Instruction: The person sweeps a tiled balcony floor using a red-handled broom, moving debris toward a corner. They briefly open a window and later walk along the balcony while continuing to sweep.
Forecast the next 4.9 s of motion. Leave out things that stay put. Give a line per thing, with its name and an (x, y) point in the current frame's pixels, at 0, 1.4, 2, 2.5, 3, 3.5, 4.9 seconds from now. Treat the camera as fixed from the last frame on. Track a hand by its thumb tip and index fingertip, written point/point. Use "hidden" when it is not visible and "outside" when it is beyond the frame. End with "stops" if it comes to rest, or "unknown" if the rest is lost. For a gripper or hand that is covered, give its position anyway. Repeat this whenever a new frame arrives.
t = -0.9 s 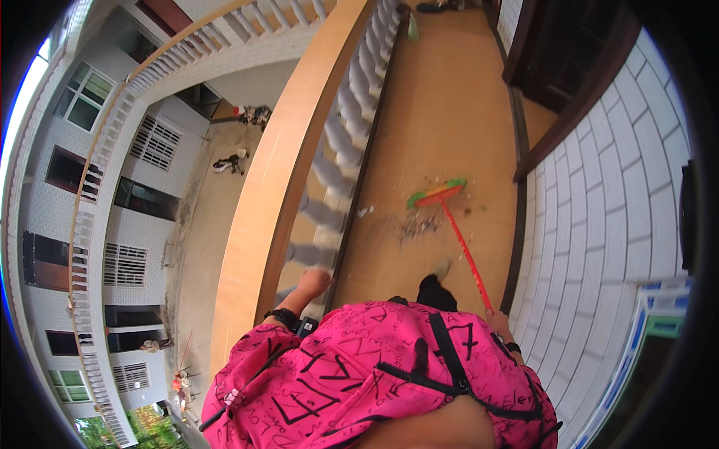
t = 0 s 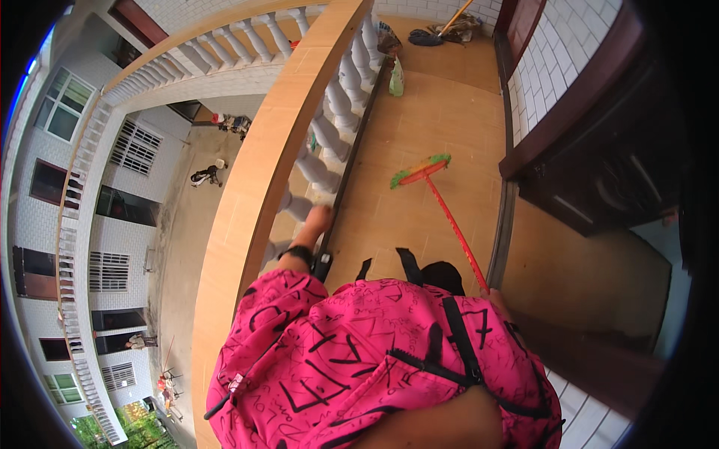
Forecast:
red-handled broom with green bristles: (445, 210) (448, 119) (392, 96) (307, 76) (307, 77) (322, 64) (334, 66)
left hand: (332, 212)/(328, 212) (352, 269)/(347, 270) (407, 293)/(409, 295) (410, 323)/(412, 329) (276, 238)/(272, 245) (391, 319)/(390, 327) (403, 303)/(398, 311)
right hand: (482, 288)/(484, 297) (521, 154)/(529, 155) (466, 80)/(474, 77) (361, 60)/(373, 60) (369, 59)/(380, 59) (379, 57)/(386, 57) (401, 51)/(408, 52)

